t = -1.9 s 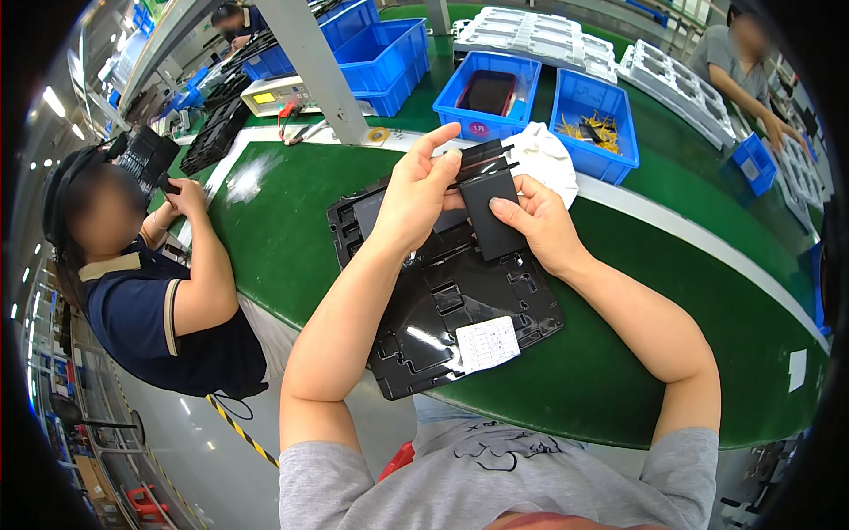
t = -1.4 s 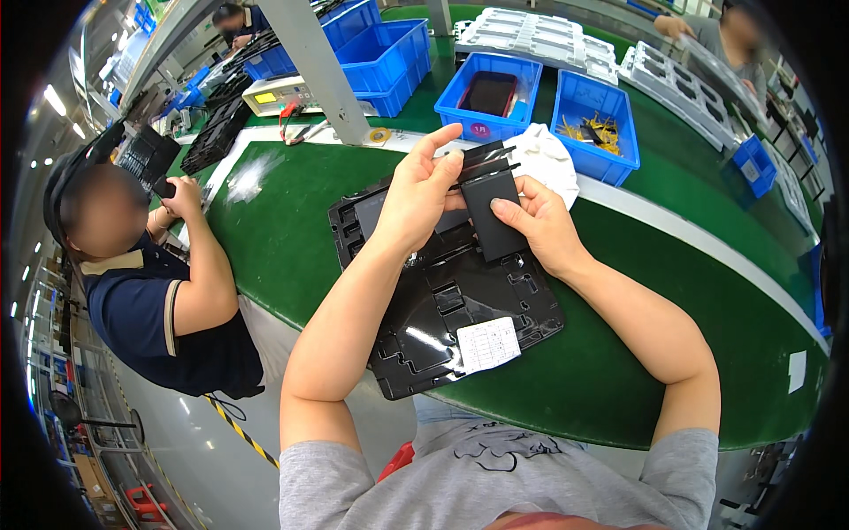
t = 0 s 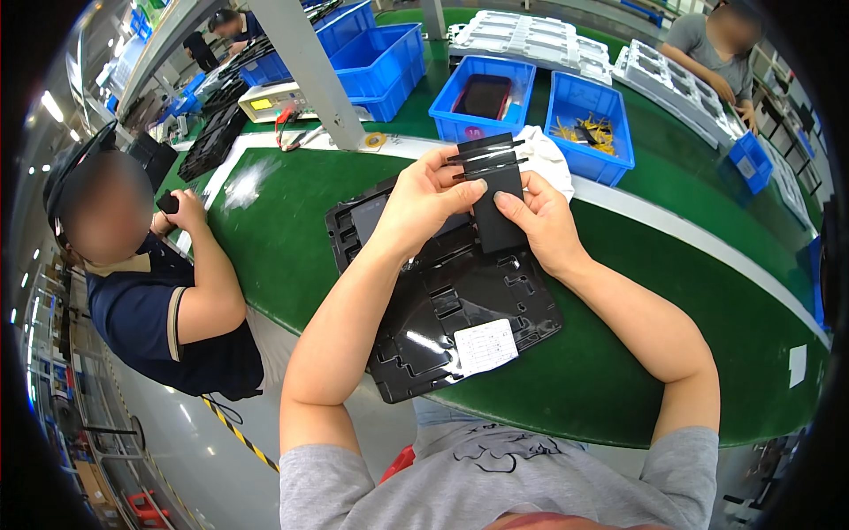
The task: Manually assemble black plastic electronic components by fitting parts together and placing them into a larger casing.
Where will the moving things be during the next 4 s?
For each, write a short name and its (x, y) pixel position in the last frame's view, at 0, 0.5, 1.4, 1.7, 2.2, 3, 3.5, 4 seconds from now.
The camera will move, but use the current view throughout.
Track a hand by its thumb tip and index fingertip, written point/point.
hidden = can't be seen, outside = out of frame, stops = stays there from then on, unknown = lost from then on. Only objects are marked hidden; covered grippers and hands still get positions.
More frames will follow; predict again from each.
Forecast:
flat black rectangular battery pack: (496, 200) (495, 199) (493, 199) (492, 198) (487, 196) (486, 194) (481, 186) (480, 186)
clear plastic backing film strip: (487, 156) (488, 157) (485, 155) (485, 154) (482, 153) (478, 149) (471, 144) (471, 151)
left hand: (481, 180)/(470, 151) (480, 184)/(477, 168) (475, 181)/(475, 170) (474, 178)/(474, 173) (469, 174)/(472, 174) (465, 170)/(470, 167) (473, 172)/(465, 170) (480, 176)/(463, 179)
right hand: (498, 194)/(494, 186) (498, 194)/(494, 186) (494, 197)/(494, 188) (494, 198)/(494, 187) (493, 196)/(496, 180) (503, 193)/(504, 159) (498, 194)/(507, 145) (506, 199)/(505, 147)

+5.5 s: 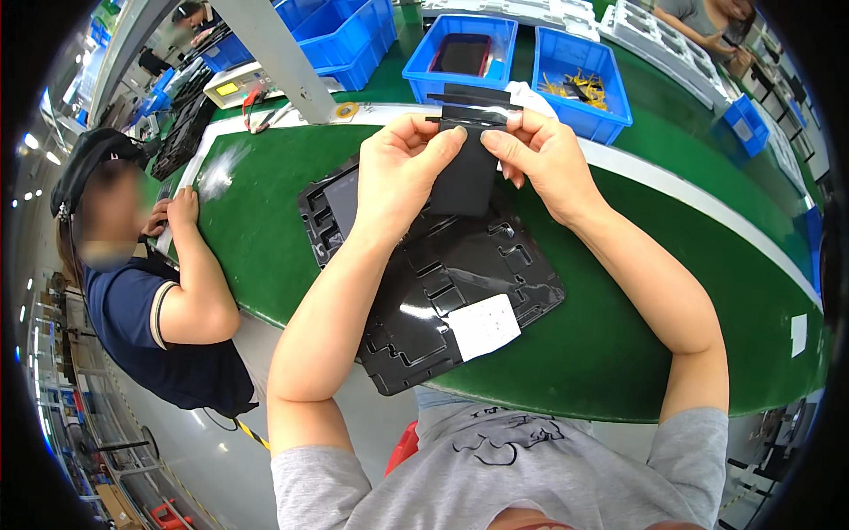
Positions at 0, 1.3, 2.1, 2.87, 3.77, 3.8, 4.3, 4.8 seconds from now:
flat black rectangular battery pack: (467, 162) (480, 155) (480, 150) (479, 163) (475, 151) (475, 151) (433, 123) (456, 142)
clear plastic backing film strip: (474, 113) (494, 118) (495, 104) (490, 125) (484, 116) (484, 115) (468, 126) (457, 224)
left hand: (459, 135)/(451, 129) (465, 167)/(449, 120) (441, 122)/(434, 114) (467, 136)/(460, 139) (462, 133)/(452, 131) (462, 134)/(452, 132) (416, 109)/(407, 110) (427, 112)/(432, 111)
right hand: (488, 132)/(488, 134) (485, 143)/(487, 141) (498, 128)/(498, 126) (495, 148)/(496, 133) (517, 115)/(525, 120) (517, 113)/(525, 122) (510, 130)/(519, 149) (494, 137)/(501, 140)

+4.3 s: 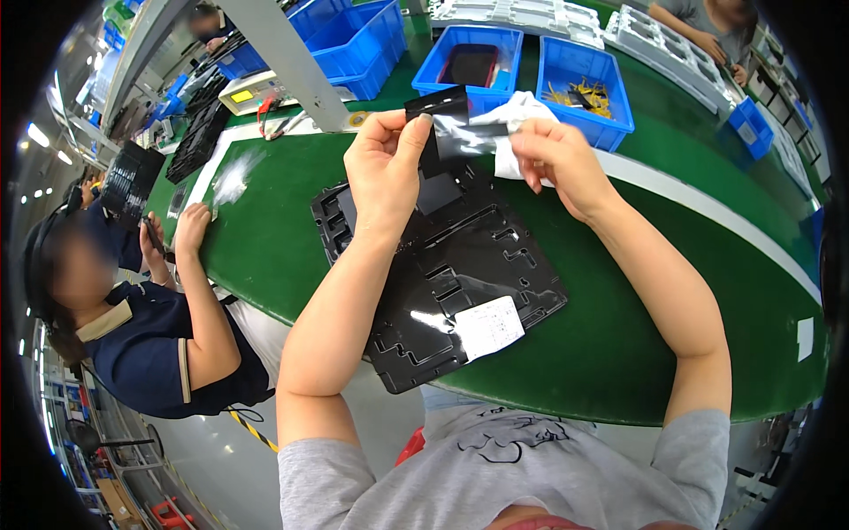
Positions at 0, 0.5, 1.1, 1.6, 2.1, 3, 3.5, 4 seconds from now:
flat black rectangular battery pack: (440, 132) (462, 150) (478, 171) (470, 168) (476, 161) (482, 152) (470, 153) (460, 161)
clear plastic backing film strip: (471, 135) (462, 227) stops
left hand: (424, 119)/(416, 120) (434, 122)/(439, 121) (461, 146)/(446, 124) (449, 134)/(437, 119) (463, 138)/(454, 113) (464, 145)/(461, 140) (464, 154)/(454, 146) (469, 159)/(465, 148)
right hand: (513, 138)/(523, 156) (498, 145)/(506, 148) (508, 129)/(500, 148) (492, 157)/(494, 158) (490, 152)/(501, 154) (524, 118)/(505, 126) (504, 141)/(507, 144) (504, 157)/(513, 156)

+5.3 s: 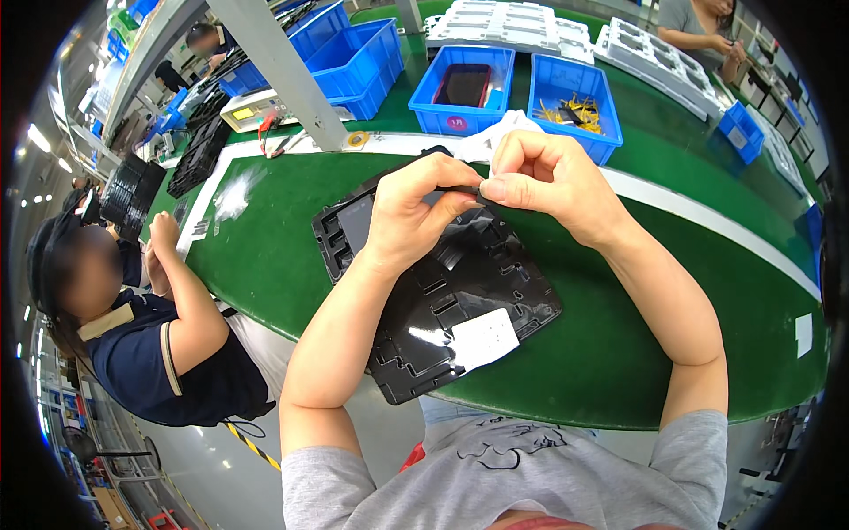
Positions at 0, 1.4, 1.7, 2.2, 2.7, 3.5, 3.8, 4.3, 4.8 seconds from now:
flat black rectangular battery pack: (459, 195) (463, 170) (461, 175) (462, 180) (462, 182) (468, 182) (464, 187) (468, 188) (475, 194)
left hand: (473, 198)/(473, 183) (446, 165)/(445, 160) (440, 160)/(444, 160) (437, 157)/(449, 159) (439, 157)/(451, 161) (475, 190)/(467, 179) (476, 195)/(469, 180) (467, 169)/(459, 176) (472, 174)/(474, 155)
right hand: (487, 189)/(508, 192) (495, 187)/(494, 147) (497, 173)/(490, 143) (495, 175)/(490, 141) (499, 169)/(495, 150) (492, 173)/(498, 178) (491, 182)/(503, 185) (494, 166)/(500, 146) (502, 156)/(509, 172)

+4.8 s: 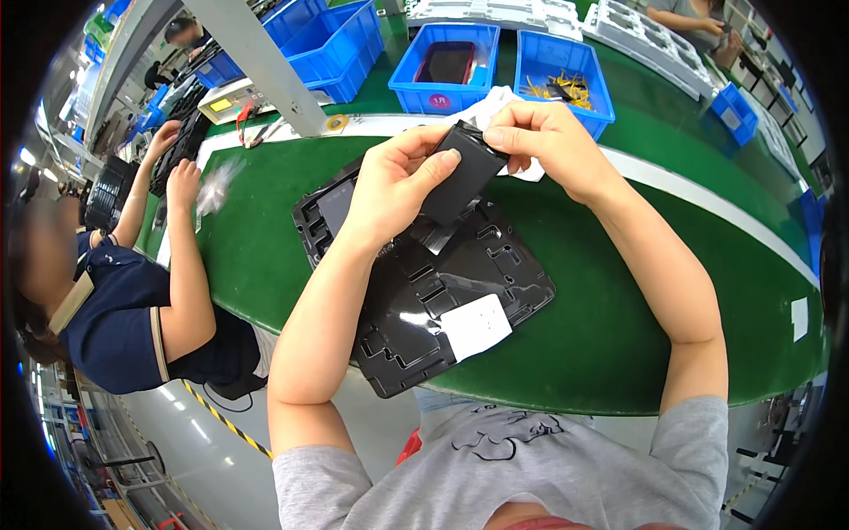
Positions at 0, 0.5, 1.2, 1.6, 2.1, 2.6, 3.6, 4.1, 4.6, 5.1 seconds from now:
flat black rectangular battery pack: (460, 174) (445, 167) (445, 175) (444, 176) (443, 176) (441, 174) (440, 180) (440, 175) (441, 168) (440, 164)
left hand: (456, 153)/(459, 133) (439, 141)/(442, 129) (443, 150)/(447, 135) (445, 153)/(448, 139) (444, 155)/(446, 139) (441, 150)/(442, 136) (442, 154)/(446, 146) (440, 150)/(443, 140) (436, 145)/(437, 132) (434, 145)/(437, 131)
right hand: (488, 133)/(496, 150) (492, 135)/(487, 123) (491, 165)/(490, 151) (494, 169)/(492, 155) (490, 167)/(489, 159) (487, 168)/(483, 154) (490, 169)/(487, 157) (490, 167)/(494, 158) (493, 145)/(492, 134) (484, 137)/(488, 136)

